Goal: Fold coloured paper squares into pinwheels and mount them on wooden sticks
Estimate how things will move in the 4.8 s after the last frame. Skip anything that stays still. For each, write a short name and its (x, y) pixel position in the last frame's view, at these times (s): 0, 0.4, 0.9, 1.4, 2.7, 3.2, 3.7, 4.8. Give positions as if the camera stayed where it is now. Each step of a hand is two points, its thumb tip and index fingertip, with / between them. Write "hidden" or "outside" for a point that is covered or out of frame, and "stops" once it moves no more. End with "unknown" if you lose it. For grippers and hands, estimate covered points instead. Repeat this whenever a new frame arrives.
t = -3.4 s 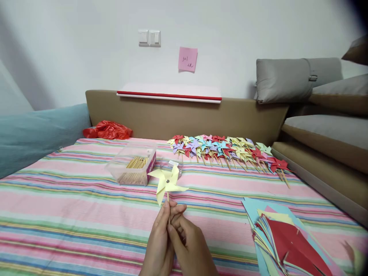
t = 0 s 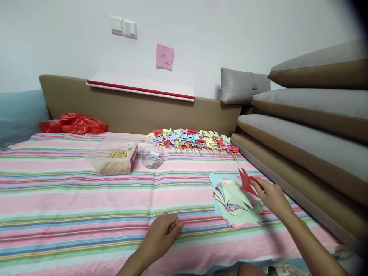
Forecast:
red paper square with diagonal slits: (247, 182) (191, 167) (162, 193) (162, 188) (160, 185) (160, 185) (165, 189) (172, 183)
left hand: (184, 222)/(173, 234) (164, 188)/(172, 198) (161, 187)/(161, 187) (163, 189)/(162, 187) (164, 190)/(166, 191) (165, 190)/(166, 195) (168, 193)/(166, 190) (169, 190)/(168, 189)
right hand: (253, 183)/(248, 181) (198, 162)/(192, 167) (168, 183)/(165, 183) (171, 186)/(171, 184) (168, 188)/(168, 192) (167, 189)/(167, 193) (174, 183)/(169, 188) (173, 182)/(170, 183)

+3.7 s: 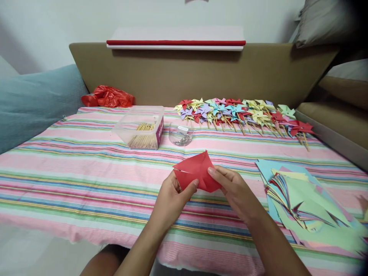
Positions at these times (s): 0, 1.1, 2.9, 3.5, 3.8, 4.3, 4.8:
red paper square with diagonal slits: (196, 171) (205, 165) (191, 168) (190, 166) (193, 167) stops
left hand: (202, 179)/(197, 174) (202, 175)/(200, 172) (189, 168)/(188, 172) (190, 168)/(190, 174) (193, 170)/(194, 176) (195, 170)/(195, 176) (198, 172)/(194, 176)

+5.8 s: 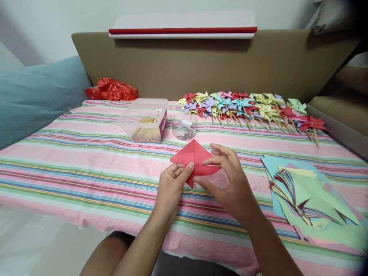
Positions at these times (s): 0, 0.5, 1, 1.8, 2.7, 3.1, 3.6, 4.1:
red paper square with diagonal slits: (194, 159) (206, 166) (214, 158) (210, 161) (204, 160) (189, 157) (193, 160) (199, 161)
left hand: (196, 163)/(194, 172) (204, 172)/(196, 180) (187, 157)/(193, 154) (193, 166)/(195, 153) (199, 162)/(200, 157) (186, 157)/(189, 159) (192, 160)/(195, 164) (199, 164)/(202, 168)
right hand: (200, 174)/(205, 164) (207, 172)/(202, 168) (214, 160)/(212, 164) (211, 163)/(206, 162) (203, 164)/(200, 159) (208, 173)/(206, 161) (205, 171)/(204, 171) (204, 168)/(204, 171)

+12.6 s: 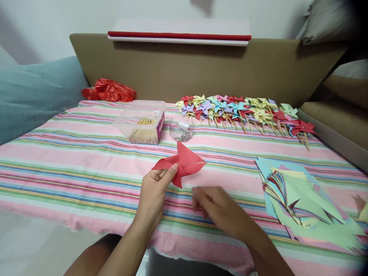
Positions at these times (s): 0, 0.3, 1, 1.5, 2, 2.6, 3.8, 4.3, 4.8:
red paper square with diagonal slits: (181, 163) (199, 176) (200, 182) (201, 169) (180, 165) (185, 167) (195, 169) (194, 171) (176, 181)
left hand: (180, 164)/(181, 172) (196, 179)/(196, 180) (200, 181)/(195, 189) (199, 174)/(198, 176) (178, 162)/(180, 169) (187, 165)/(185, 173) (197, 173)/(195, 179) (196, 173)/(193, 181) (177, 178)/(172, 193)
right hand: (195, 193)/(198, 212) (212, 171)/(208, 160) (200, 182)/(198, 183) (203, 172)/(201, 173) (200, 179)/(203, 158) (198, 180)/(194, 179) (203, 175)/(202, 176) (201, 176)/(201, 176) (206, 166)/(205, 169)

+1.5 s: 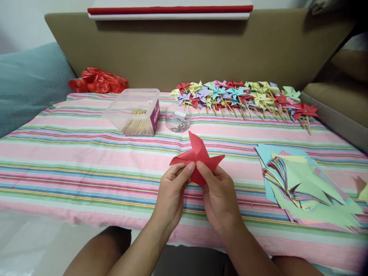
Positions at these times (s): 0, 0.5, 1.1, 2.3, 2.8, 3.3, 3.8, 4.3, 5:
red paper square with diagonal slits: (197, 159) (175, 156) (180, 157) (191, 159) (190, 161) (171, 172) (165, 189) (170, 196) (169, 195)
left hand: (195, 163)/(194, 166) (172, 152)/(175, 160) (182, 155)/(180, 164) (193, 163)/(192, 169) (192, 162)/(189, 171) (172, 169)/(167, 184) (160, 190)/(153, 202) (161, 202)/(160, 210) (160, 201)/(158, 210)
right hand: (198, 162)/(197, 162) (197, 168)/(199, 147) (194, 170)/(190, 169) (199, 164)/(198, 165) (198, 165)/(198, 166) (202, 156)/(202, 158) (169, 121)/(172, 120) (174, 128)/(177, 126) (175, 130)/(177, 127)

